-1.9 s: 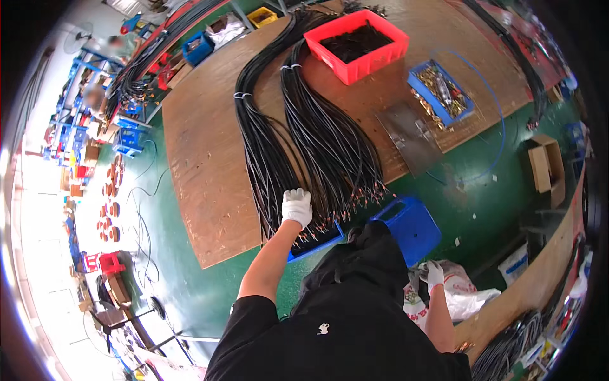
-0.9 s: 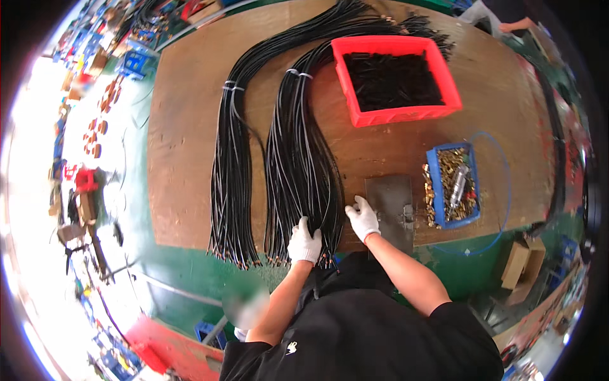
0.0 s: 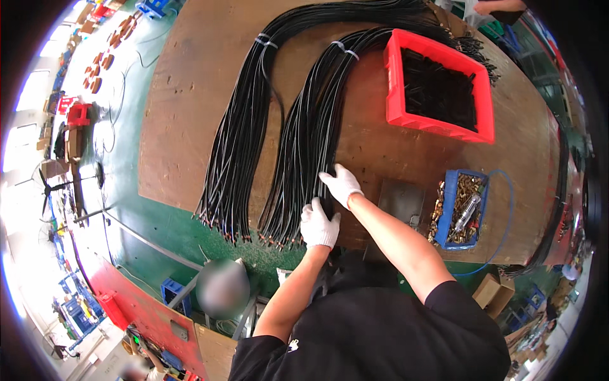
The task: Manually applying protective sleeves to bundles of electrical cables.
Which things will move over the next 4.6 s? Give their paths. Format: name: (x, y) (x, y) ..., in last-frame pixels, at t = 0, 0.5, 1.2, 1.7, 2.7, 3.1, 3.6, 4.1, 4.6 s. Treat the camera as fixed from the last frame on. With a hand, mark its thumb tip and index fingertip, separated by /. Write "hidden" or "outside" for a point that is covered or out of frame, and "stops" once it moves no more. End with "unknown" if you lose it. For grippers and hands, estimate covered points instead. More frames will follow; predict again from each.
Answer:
red plastic bin of sleeves: (439, 88) (439, 88) (444, 88) (436, 108) stops
bunch of black cables: (326, 143) (337, 148) (325, 146) (323, 142) (332, 144) stops
handful of black sleeves: hidden hidden hidden hidden hidden hidden (405, 111) (425, 110) (444, 114)
left hand: (337, 216)/(315, 200) (342, 208)/(319, 189) (331, 213)/(317, 207) (334, 195)/(315, 190) stops
right hand: (322, 173)/(332, 168) (339, 180)/(346, 178) (451, 134)/(457, 119) (433, 155)/(439, 149) (400, 112)/(413, 89) (407, 132)/(401, 93) (406, 130)/(398, 101) (421, 122)/(420, 105) (435, 121)/(437, 114)

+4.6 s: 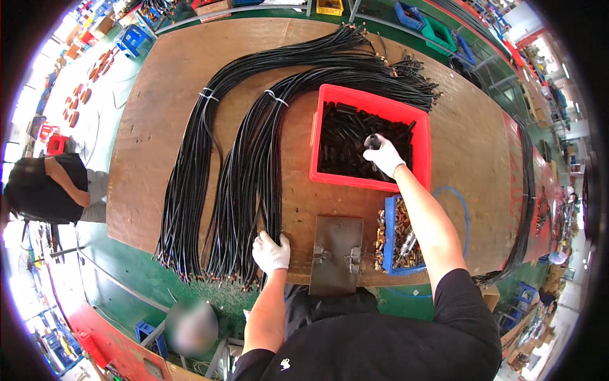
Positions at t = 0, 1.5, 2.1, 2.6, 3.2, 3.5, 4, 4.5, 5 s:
bunch of black cables: (271, 186) (282, 210) (288, 212) (291, 210) (295, 209) (294, 210) (287, 212) (283, 210) (275, 213)
handful of black sleeves: (373, 145) (321, 252) (337, 271) (349, 285) (356, 289) (345, 278) (319, 282) (309, 250) (306, 242)
left hand: (280, 237)/(264, 236) (301, 257)/(301, 251) (305, 255)/(305, 255) (317, 252)/(319, 250) (324, 250)/(321, 248) (325, 251)/(322, 249) (308, 255)/(305, 254) (295, 251)/(298, 253) (289, 271)/(289, 260)
right hand: (364, 154)/(366, 146) (307, 252)/(308, 247) (327, 277)/(326, 270) (342, 296)/(340, 287) (347, 299)/(345, 293) (333, 286)/(333, 284) (307, 289)/(309, 289) (297, 255)/(302, 258) (294, 242)/(298, 249)

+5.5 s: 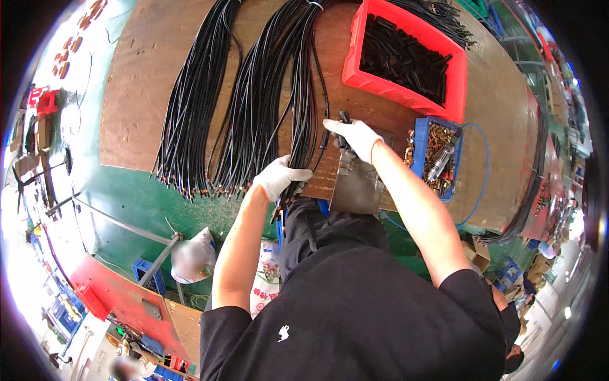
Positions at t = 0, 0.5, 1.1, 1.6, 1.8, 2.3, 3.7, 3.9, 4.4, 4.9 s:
bunch of black cables: (304, 112) (312, 114) (316, 116) (320, 120) (324, 121) (327, 122) (313, 118) (316, 119) (318, 121) (323, 120)
handful of black sleeves: (344, 128) (346, 149) (342, 179) (366, 197) (375, 213) (377, 211) (341, 155) (337, 160) (365, 191) (365, 204)
left hand: (312, 173)/(307, 167) (325, 169)/(323, 164) (327, 163)/(327, 160) (342, 170)/(342, 167) (350, 168)/(348, 164) (353, 167)/(350, 162) (328, 171)/(326, 167) (329, 173)/(328, 166) (331, 170)/(328, 168) (342, 166)/(341, 166)
right hand: (325, 123)/(338, 138) (331, 141)/(333, 153) (328, 175)/(325, 174) (356, 205)/(357, 203) (365, 224)/(362, 218) (363, 217)/(358, 215) (327, 160)/(328, 158) (327, 168)/(325, 167) (355, 203)/(352, 197) (358, 222)/(359, 218)

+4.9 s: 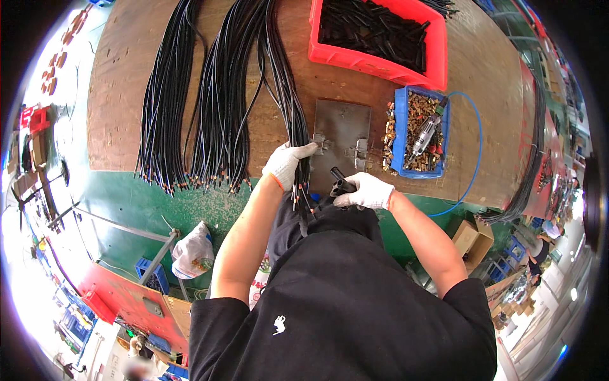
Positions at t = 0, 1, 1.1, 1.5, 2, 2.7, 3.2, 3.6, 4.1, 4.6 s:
handful of black sleeves: (342, 184) (339, 186) (338, 185) (322, 159) (313, 103) (319, 151) (328, 169) (318, 145) (339, 178) (346, 189)
left hand: (314, 146)/(314, 146) (317, 145)/(316, 143) (317, 147)/(316, 145) (311, 145)/(312, 149) (286, 147)/(288, 152) (290, 141)/(297, 148) (299, 145)/(297, 147) (300, 143)/(304, 146) (304, 149)/(306, 148) (310, 147)/(311, 144)
right hand: (335, 203)/(338, 199) (327, 203)/(332, 202) (325, 199)/(330, 198) (312, 166)/(312, 168) (297, 110)/(306, 117) (306, 160)/(302, 158) (326, 184)/(308, 148) (308, 152)/(308, 146) (331, 188)/(331, 181) (338, 200)/(334, 192)

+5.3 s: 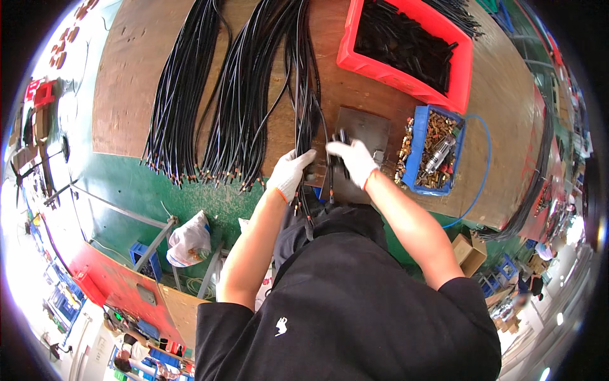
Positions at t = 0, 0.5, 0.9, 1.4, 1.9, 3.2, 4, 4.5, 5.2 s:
handful of black sleeves: (341, 145) (346, 135) (345, 156) (351, 194) (353, 198) (340, 152) (352, 192) (359, 201) (326, 152)
right hand: (329, 145)/(328, 147) (331, 128)/(333, 123) (330, 159)/(331, 154) (343, 204)/(342, 191) (346, 209)/(345, 195) (333, 133)/(328, 130) (348, 201)/(346, 186) (357, 210)/(356, 194) (317, 158)/(321, 158)

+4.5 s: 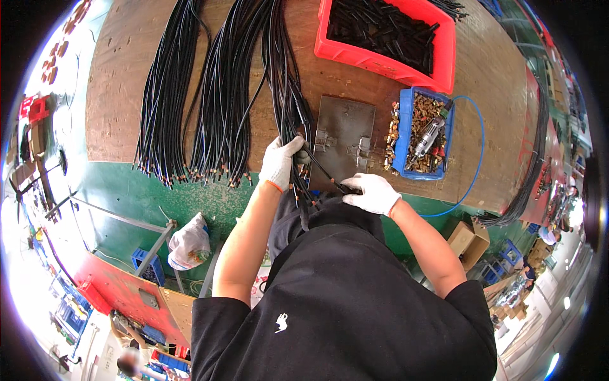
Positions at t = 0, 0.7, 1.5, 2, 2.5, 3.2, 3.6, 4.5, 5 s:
handful of black sleeves: (348, 190) (310, 142) (304, 155) (321, 186) (330, 192) (325, 187) (301, 160) hidden hidden
left hand: (300, 137)/(301, 141) (288, 137)/(292, 144) (286, 140)/(290, 140) (294, 141)/(294, 142) (294, 139)/(295, 142) (296, 141)/(296, 143) (289, 142)/(289, 148) (254, 139)/(244, 139) (261, 136)/(249, 133)
right hand: (346, 199)/(344, 183) (301, 149)/(307, 149) (300, 159)/(303, 144) (319, 197)/(317, 180) (330, 203)/(327, 185) (319, 197)/(319, 190) (296, 168)/(298, 158) (282, 138)/(287, 138) (296, 165)/(298, 160)

